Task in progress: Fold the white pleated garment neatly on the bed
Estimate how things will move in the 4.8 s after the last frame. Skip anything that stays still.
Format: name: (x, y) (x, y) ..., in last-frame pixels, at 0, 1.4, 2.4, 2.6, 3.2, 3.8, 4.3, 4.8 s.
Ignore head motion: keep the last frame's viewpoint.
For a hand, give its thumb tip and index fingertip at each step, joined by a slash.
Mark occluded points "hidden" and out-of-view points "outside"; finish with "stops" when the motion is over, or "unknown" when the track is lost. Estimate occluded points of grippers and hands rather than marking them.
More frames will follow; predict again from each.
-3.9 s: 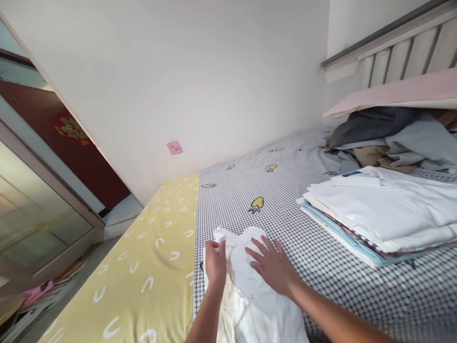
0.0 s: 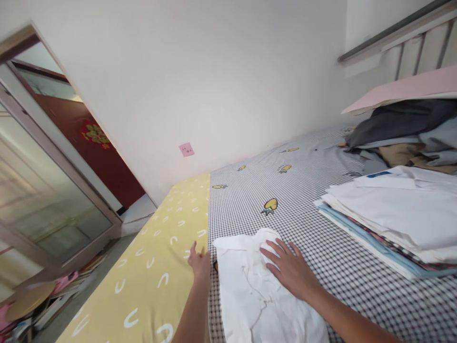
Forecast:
white pleated garment: (263, 297) (269, 284) (270, 309) (273, 317) outside outside outside outside
left hand: (206, 245)/(196, 237) (225, 264)/(224, 249) (224, 267)/(223, 251) (225, 276)/(224, 259) outside outside outside outside
right hand: (268, 263)/(261, 250) (278, 219)/(278, 222) (272, 254)/(267, 242) (275, 254)/(270, 237) outside outside outside outside

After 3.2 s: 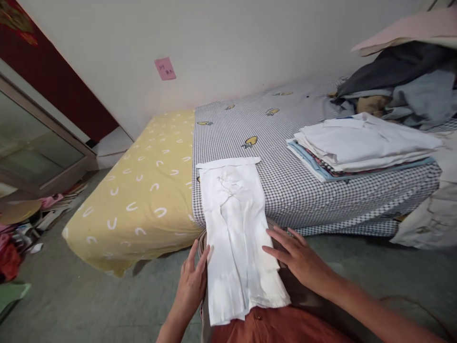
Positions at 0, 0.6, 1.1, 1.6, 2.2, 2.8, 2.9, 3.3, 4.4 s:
white pleated garment: (239, 238) (245, 245) (240, 240) (236, 219) (232, 192) stops
left hand: (200, 267)/(208, 248) (213, 284)/(225, 282) (220, 288)/(224, 283) (214, 257)/(217, 257) (202, 176)/(199, 178) (205, 177)/(192, 165) (206, 179)/(194, 168) (210, 181)/(199, 172) (208, 179)/(200, 172)
right hand: (287, 251)/(263, 248) (290, 271)/(284, 281) (284, 275)/(275, 284) (276, 238)/(269, 242) (247, 168)/(246, 168) (246, 157)/(246, 163) (246, 160)/(246, 162) (246, 165)/(251, 159) (222, 181)/(221, 171)

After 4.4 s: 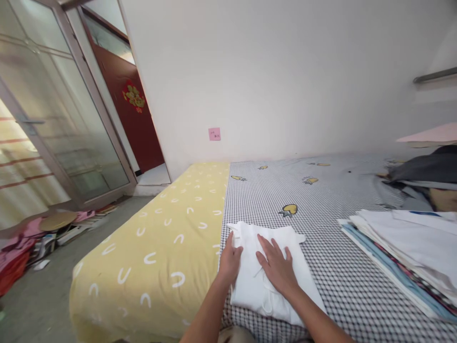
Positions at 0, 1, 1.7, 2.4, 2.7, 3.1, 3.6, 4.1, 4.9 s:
left hand: (243, 245)/(233, 232) (227, 246)/(227, 234) (240, 241)/(235, 230) (246, 252)/(254, 241) (249, 256)/(263, 245) (248, 250)/(255, 232) (249, 254)/(263, 239) (249, 255)/(263, 240) (240, 239)/(239, 228)
right hand: (259, 252)/(258, 237) (255, 251)/(253, 239) (290, 245)/(288, 234) (284, 248)/(278, 238) (282, 249)/(274, 238) (270, 253)/(257, 240) (267, 245)/(260, 239) (282, 248)/(280, 235) (289, 259)/(284, 244)

